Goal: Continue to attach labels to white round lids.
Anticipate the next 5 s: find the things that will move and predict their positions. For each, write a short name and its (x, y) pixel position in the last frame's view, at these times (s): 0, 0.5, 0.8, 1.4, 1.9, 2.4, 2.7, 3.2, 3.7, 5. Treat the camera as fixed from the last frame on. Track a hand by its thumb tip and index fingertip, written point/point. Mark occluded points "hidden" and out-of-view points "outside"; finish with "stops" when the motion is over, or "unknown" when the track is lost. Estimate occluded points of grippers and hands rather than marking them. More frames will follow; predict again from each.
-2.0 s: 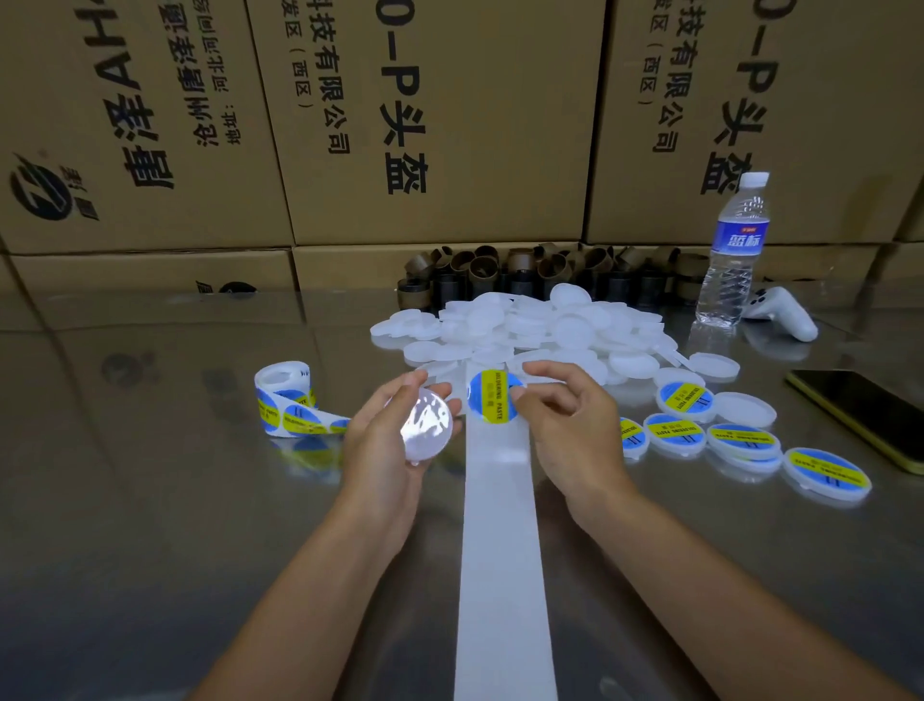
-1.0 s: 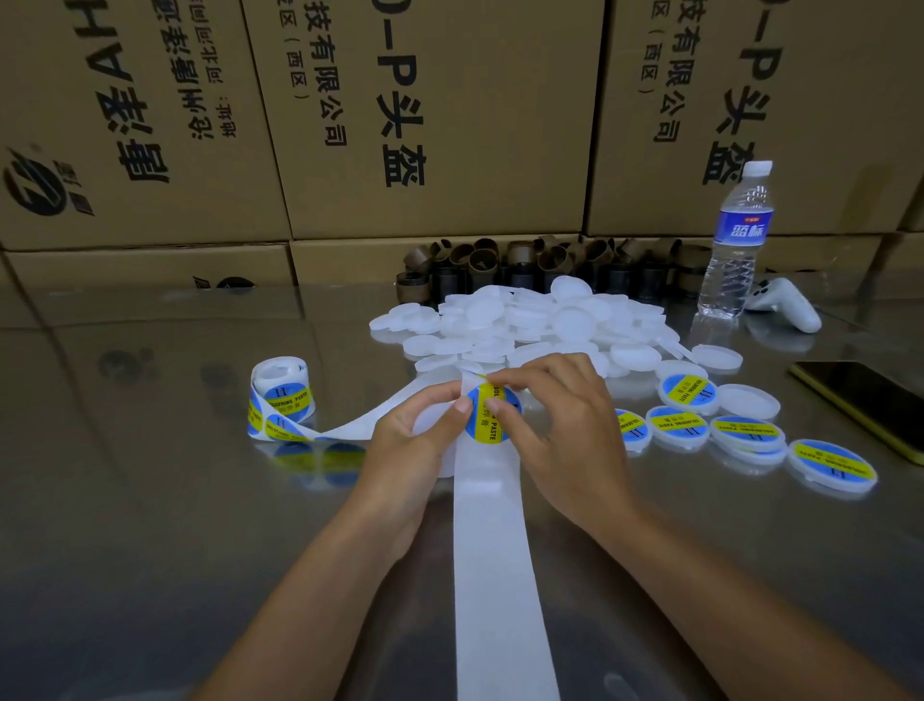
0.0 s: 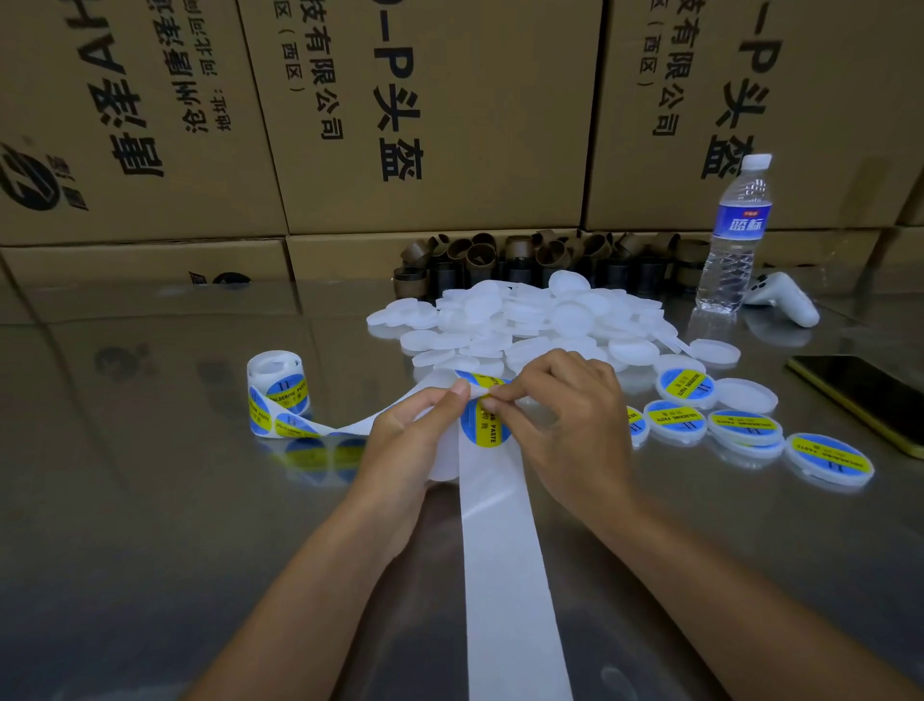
roll of blue and yellow labels with white backing strip: (492, 470) (491, 475) (493, 476) (470, 471) (502, 491) stops
white round lid: (440, 441) (440, 444) (439, 449) (423, 439) (416, 415) (446, 417) (453, 418) (459, 420) (463, 419) (475, 395)
round blue and yellow label: (487, 421) (485, 425) (484, 425) (475, 429) (500, 359) (454, 414) (458, 417) (461, 420) (463, 419) (475, 395)
left hand: (466, 382)/(487, 395) (459, 386)/(487, 398) (455, 391)/(484, 400) (436, 383)/(450, 396) (404, 355)/(423, 363) (407, 349)/(474, 360) (420, 353)/(483, 363) (452, 372)/(490, 365) (471, 385)/(494, 360) (468, 375)/(494, 363)
right hand: (493, 393)/(504, 395) (485, 395)/(491, 376) (486, 385)/(479, 379) (501, 417)/(493, 410) (522, 360)/(523, 363) (458, 410)/(475, 405) (458, 409)/(479, 408) (461, 410)/(484, 411) (466, 407)/(484, 412) (484, 378)/(479, 400)

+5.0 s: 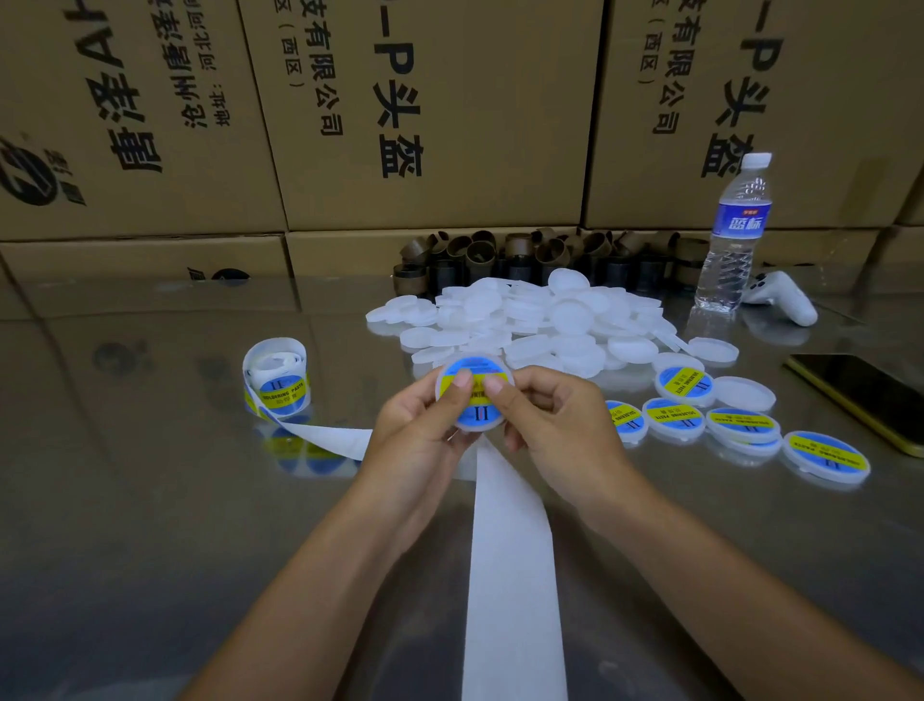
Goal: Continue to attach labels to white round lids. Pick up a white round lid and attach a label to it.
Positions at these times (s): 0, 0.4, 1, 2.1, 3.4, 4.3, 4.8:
roll of blue and yellow labels with white backing strip: (498, 484) (498, 484) (498, 484) (498, 484) (482, 451) (478, 446) (494, 473)
white round lid: (475, 392) (487, 385) (482, 381) (599, 407) hidden hidden hidden
round blue and yellow label: (475, 392) (487, 385) (482, 381) (599, 402) hidden hidden hidden
white round lid: hidden hidden hidden (582, 366) (582, 366) (539, 374) (533, 368)
left hand: (467, 371)/(494, 359) (495, 396)/(497, 373) (470, 375)/(485, 371) (450, 389)/(460, 380) (470, 428)/(471, 384) (472, 417)/(465, 390) (446, 381)/(449, 365)
right hand: (484, 375)/(479, 397) (504, 357)/(494, 386) (497, 368)/(502, 353) (612, 401)/(619, 390) (548, 386)/(536, 367) (533, 371)/(533, 373) (549, 358)/(542, 369)

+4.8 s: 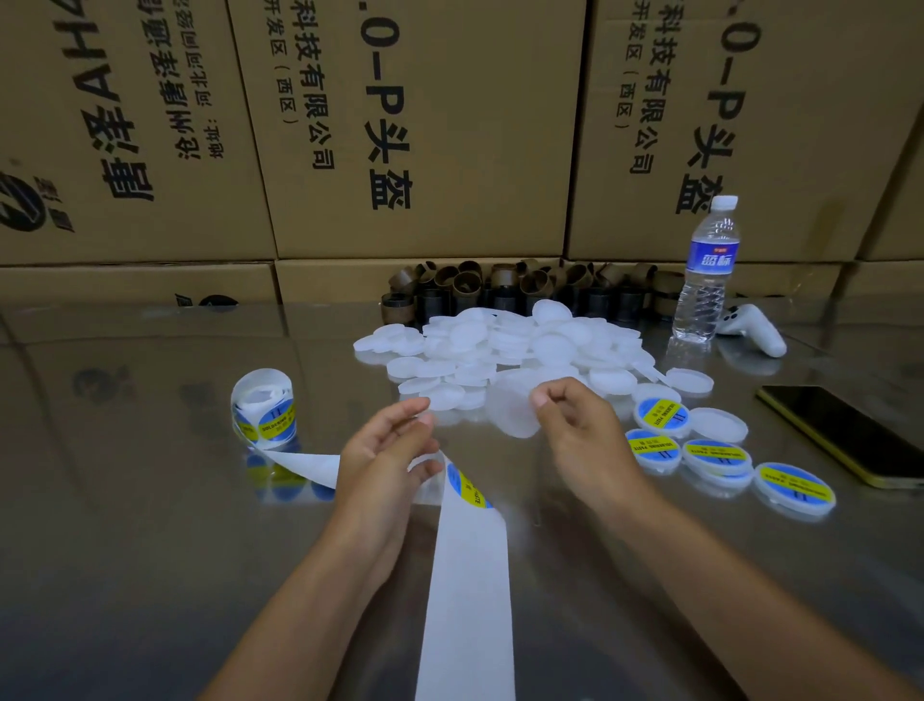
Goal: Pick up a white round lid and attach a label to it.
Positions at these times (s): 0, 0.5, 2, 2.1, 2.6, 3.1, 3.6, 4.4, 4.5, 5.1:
roll of blue and yellow labels with white backing strip: (466, 503) (466, 503) (509, 492) (512, 494) (509, 510) (499, 511) (499, 509) (473, 510) (481, 510) (462, 573)
white round lid: (515, 403) (488, 433) (425, 452) (429, 449) (449, 476) (442, 474) (442, 472) (422, 471) (418, 466) (439, 446)
round blue and yellow label: (466, 487) hidden (528, 430) (533, 424) (503, 450) (492, 455) (492, 458) (484, 470) (502, 455) (464, 428)
left hand: (431, 416)/(434, 400) (461, 413)/(472, 399) (427, 417)/(442, 402) (435, 404)/(450, 396) (471, 414)/(490, 420) (460, 420)/(477, 430) (466, 423)/(481, 438) (453, 430)/(458, 435) (455, 431)/(450, 430) (395, 386)/(458, 389)
right hand: (531, 393)/(524, 404) (517, 401)/(494, 407) (485, 425)/(517, 408) (492, 416)/(520, 406) (466, 453)/(484, 418) (481, 434)/(479, 418) (480, 437)/(482, 423) (502, 452)/(503, 457) (523, 434)/(523, 444) (480, 422)/(490, 419)

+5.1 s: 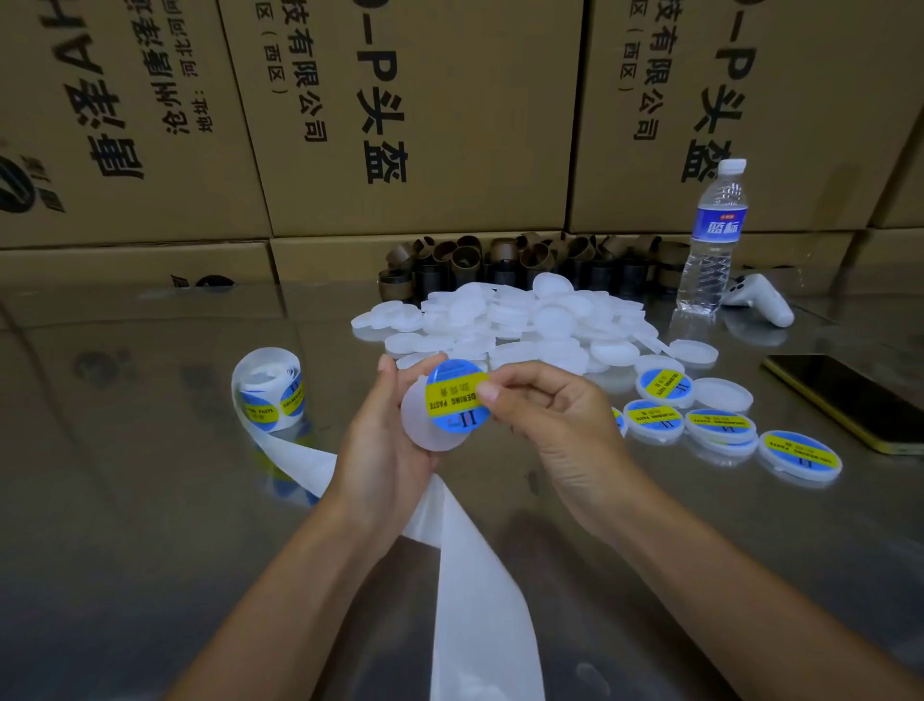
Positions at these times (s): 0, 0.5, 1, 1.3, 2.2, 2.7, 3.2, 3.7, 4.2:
white round lid: (435, 415) (446, 418) (453, 419) (453, 421) (466, 425) (478, 403) (471, 399) (470, 393) (608, 394)
round blue and yellow label: (459, 396) (450, 416) (453, 420) (453, 421) (466, 426) (478, 403) (471, 399) (470, 393) (609, 390)
left hand: (388, 355)/(454, 358) (408, 360)/(471, 366) (466, 406)/(476, 367) (467, 403)/(477, 370) (460, 388)/(489, 374) (470, 395)/(483, 406) (491, 417)/(480, 392) (453, 385)/(474, 380) (389, 370)/(398, 361)
right hand: (475, 389)/(486, 385) (463, 406)/(476, 405) (468, 409)/(481, 413) (469, 410)/(483, 415) (474, 385)/(508, 415) (495, 368)/(487, 394) (488, 380)/(490, 376) (476, 397)/(479, 357) (620, 381)/(633, 376)

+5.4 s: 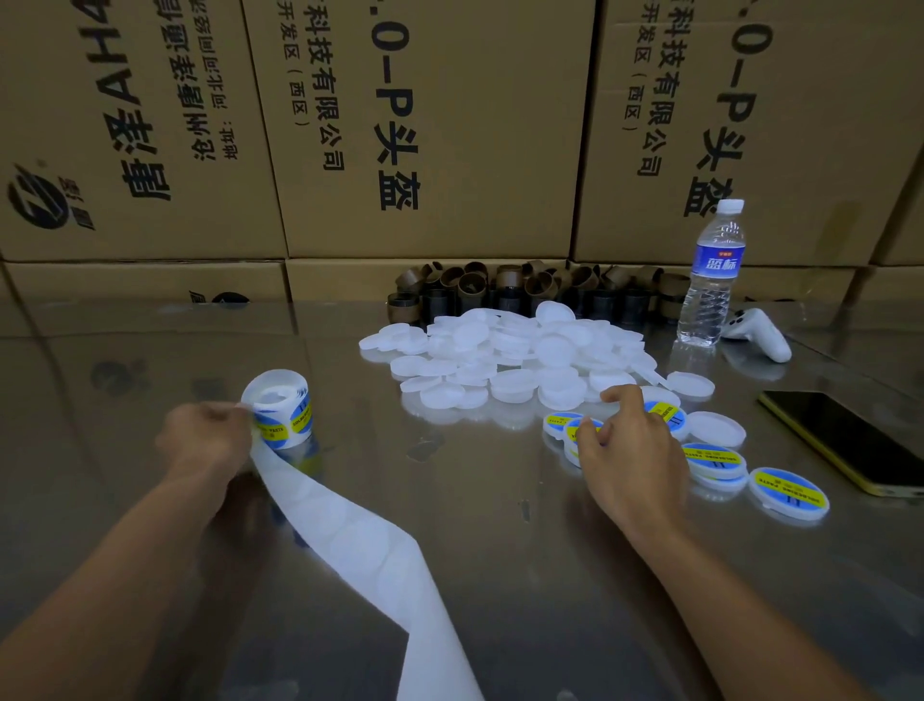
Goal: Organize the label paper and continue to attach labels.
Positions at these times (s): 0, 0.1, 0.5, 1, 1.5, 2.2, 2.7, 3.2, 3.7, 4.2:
roll of blue and yellow labels with white backing strip: (354, 542) (333, 534) (334, 528) (409, 481) (480, 477) (521, 470) (498, 474) (454, 475) (434, 490) (407, 483)
left hand: (241, 405)/(241, 414) (225, 390)/(230, 395) (359, 359)/(367, 370) (464, 386)/(442, 387) (410, 358)/(428, 366) (466, 444)/(450, 425) (451, 403)/(472, 402) (413, 390)/(421, 394) (408, 384)/(416, 392) (377, 391)/(383, 399)
right hand: (585, 413)/(604, 390) (586, 413)/(602, 389) (582, 414)/(593, 389) (449, 487)/(459, 384) (509, 456)/(480, 423) (519, 418)/(505, 425) (470, 468)/(447, 481) (558, 375)/(499, 391) (424, 552)/(436, 565) (482, 603)/(438, 584)

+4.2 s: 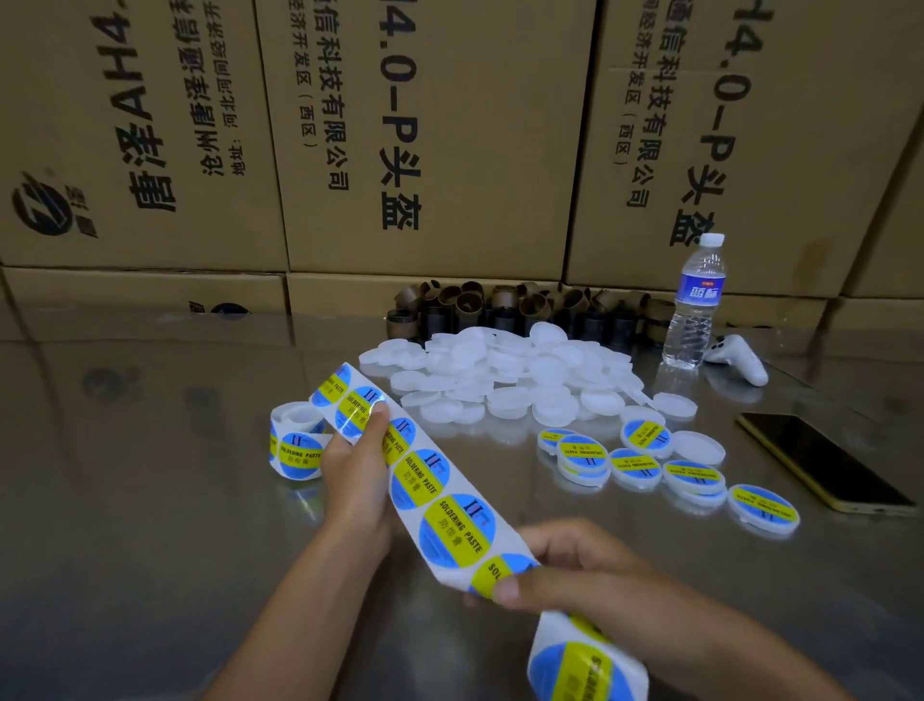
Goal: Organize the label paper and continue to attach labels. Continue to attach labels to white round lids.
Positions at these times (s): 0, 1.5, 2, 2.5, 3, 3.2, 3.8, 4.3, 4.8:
roll of blue and yellow labels with white backing strip: (426, 489) (534, 446) (531, 437) (516, 430) (477, 410) stops
white round lid: hidden hidden hidden hidden hidden hidden (561, 400) (531, 362) (488, 435)
left hand: (385, 404)/(391, 412) (499, 618)/(515, 598) unknown
right hand: (492, 598)/(450, 582) (521, 387)/(502, 400) (536, 384)/(530, 409) (515, 416)/(509, 415) (573, 383)/(550, 367) (593, 378)/(573, 369) (554, 385)/(555, 384) (537, 367)/(539, 379) (515, 435)/(497, 444)

